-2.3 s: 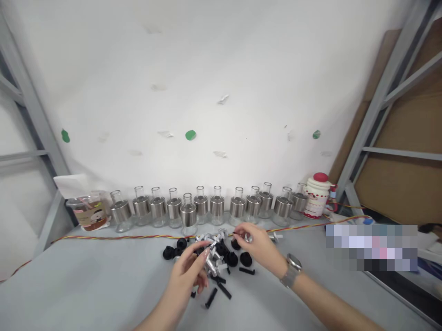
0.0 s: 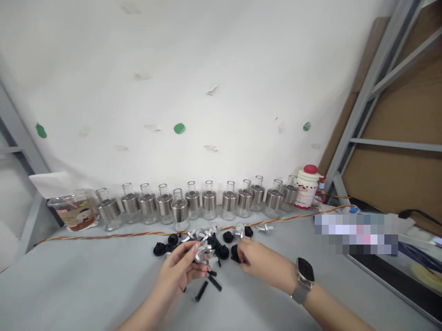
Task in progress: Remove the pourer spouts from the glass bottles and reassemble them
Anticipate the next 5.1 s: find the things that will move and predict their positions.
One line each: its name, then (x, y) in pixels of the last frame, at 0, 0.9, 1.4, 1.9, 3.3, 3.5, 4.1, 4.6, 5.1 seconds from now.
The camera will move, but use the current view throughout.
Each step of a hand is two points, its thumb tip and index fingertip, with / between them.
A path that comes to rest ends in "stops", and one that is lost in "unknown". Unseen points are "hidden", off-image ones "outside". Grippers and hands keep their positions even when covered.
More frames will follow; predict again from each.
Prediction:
silver pourer spout with black stopper: (201, 255) (214, 276) (212, 268) (199, 250) (200, 279) (198, 278) (198, 278) (198, 279) (202, 280)
black spout cap tube: (238, 260) (224, 265) (216, 258) (226, 250) (220, 278) (216, 277) (215, 279) (214, 283) (212, 286)
left hand: (201, 246)/(203, 245) (221, 288)/(223, 273) (213, 270)/(215, 263) (200, 252)/(205, 245) (211, 281)/(211, 278) (208, 273)/(209, 278) (211, 267)/(208, 281) stops
right hand: (247, 263)/(240, 264) (225, 263)/(224, 256) (223, 255)/(220, 262) (233, 250)/(234, 259) (226, 273)/(228, 283) (224, 271)/(225, 281) (221, 282)/(224, 295) (218, 288)/(223, 298) (214, 288)/(213, 297)

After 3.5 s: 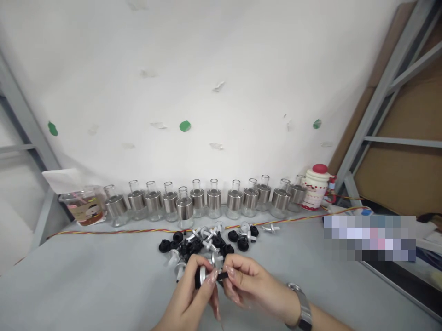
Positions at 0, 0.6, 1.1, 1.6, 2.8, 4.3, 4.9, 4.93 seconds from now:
silver pourer spout with black stopper: (205, 277) (205, 276) (204, 277) (208, 278) (265, 218) stops
black spout cap tube: (222, 276) (221, 278) (220, 282) (218, 285) (271, 222) stops
silver pourer spout: (271, 228) (271, 228) (271, 228) (271, 228) hidden (230, 245) stops
left hand: (214, 272)/(214, 276) (217, 265)/(214, 280) (218, 268)/(211, 281) (218, 265)/(214, 281) (202, 256)/(204, 249) (168, 239)/(163, 242) (166, 241)/(167, 241) (166, 241)/(168, 240)
right hand: (230, 270)/(231, 280) (227, 281)/(230, 294) (224, 287)/(229, 297) (220, 287)/(218, 296) (260, 222)/(261, 222) (229, 249)/(228, 243) (228, 259)/(227, 242) (228, 258)/(227, 242)

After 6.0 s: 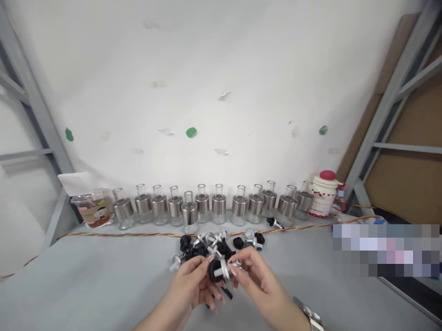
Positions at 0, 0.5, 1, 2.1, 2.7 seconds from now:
silver pourer spout: (224, 269) (221, 281) (218, 285) (219, 293) (221, 290)
black ribbed stopper: (214, 270) (210, 282) (210, 285) (213, 293) (214, 291)
left hand: (216, 256)/(215, 269) (210, 258)/(223, 277) (207, 275)/(213, 262) (210, 281)/(218, 290) (216, 284)/(222, 274)
right hand: (236, 267)/(232, 265) (233, 287)/(224, 282) (231, 290)/(225, 299) (222, 284)/(227, 298) (223, 288)/(227, 301)

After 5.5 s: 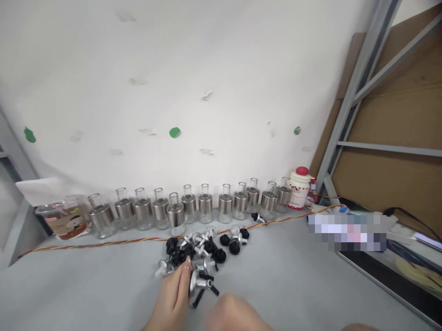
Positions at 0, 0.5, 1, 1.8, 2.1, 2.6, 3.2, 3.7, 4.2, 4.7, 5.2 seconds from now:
silver pourer spout: hidden hidden (202, 281) (203, 297) (204, 295) (205, 283) (206, 290) (209, 273) (183, 242) (176, 237) (162, 235)
black ribbed stopper: hidden hidden hidden hidden hidden (198, 285) (202, 294) (204, 277) hidden hidden hidden

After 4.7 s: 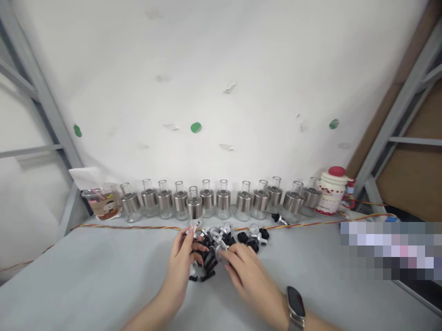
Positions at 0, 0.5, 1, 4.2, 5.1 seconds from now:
silver pourer spout: (196, 228) (183, 224) (184, 225) (188, 225) (183, 222)
silver pourer spout: hidden hidden hidden (224, 256) (227, 266)
left hand: (194, 231)/(196, 231) (182, 224)/(185, 226) (184, 225)/(187, 228) (184, 226)/(189, 227) (180, 223)/(186, 224)
right hand: (232, 266)/(220, 256) (211, 252)/(206, 246) (229, 244)/(216, 242) (246, 279)/(222, 275) (220, 241)/(216, 249)

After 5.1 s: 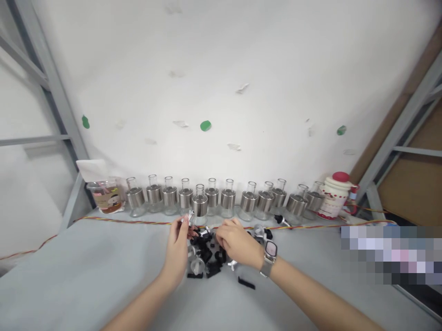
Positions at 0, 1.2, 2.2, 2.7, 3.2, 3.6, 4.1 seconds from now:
silver pourer spout: (190, 218) (194, 219) (196, 221) stops
left hand: (188, 219)/(192, 220) (192, 220)/(196, 222) (195, 221)/(198, 223) stops
right hand: (225, 239)/(221, 246) (219, 235)/(212, 236) (214, 238)/(210, 243) (224, 231)/(219, 234) (228, 249)/(221, 252) (227, 242)/(221, 247) (236, 234)/(228, 237)

